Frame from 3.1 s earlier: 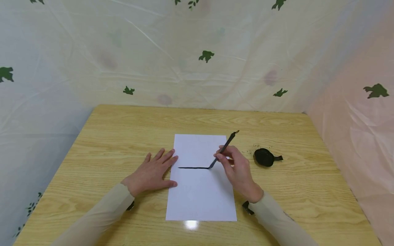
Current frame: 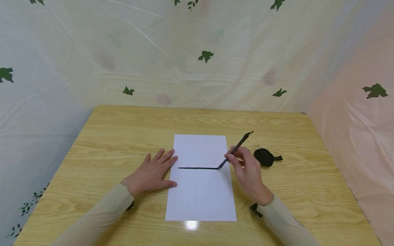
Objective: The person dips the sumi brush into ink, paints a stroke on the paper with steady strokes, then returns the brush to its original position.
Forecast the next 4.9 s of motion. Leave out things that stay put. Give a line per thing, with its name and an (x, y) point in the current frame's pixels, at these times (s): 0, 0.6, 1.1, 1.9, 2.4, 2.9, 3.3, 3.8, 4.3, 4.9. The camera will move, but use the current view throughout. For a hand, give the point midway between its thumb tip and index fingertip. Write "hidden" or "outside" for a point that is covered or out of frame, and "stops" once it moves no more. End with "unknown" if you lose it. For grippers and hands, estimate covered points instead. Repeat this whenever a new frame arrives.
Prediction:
black sumi brush: (234, 150) (236, 150) (238, 150) (246, 151) (262, 150) (277, 152) (292, 152) (312, 155) (321, 152) (312, 151)
right hand: (229, 153) (232, 153) (234, 153) (241, 151) (257, 151) (270, 151) (284, 152) (304, 153) (313, 151) (305, 148)

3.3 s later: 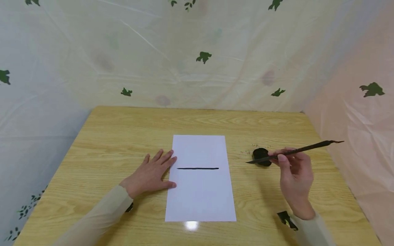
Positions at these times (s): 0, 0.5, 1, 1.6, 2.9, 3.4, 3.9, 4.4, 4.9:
black sumi brush: (291, 152) (311, 154) (320, 152) (310, 150) (275, 173) (273, 176) (273, 176) (277, 178) (280, 178)
right hand: (283, 152) (303, 153) (311, 151) (303, 147) (278, 176) (278, 178) (278, 178) (282, 180) (284, 182)

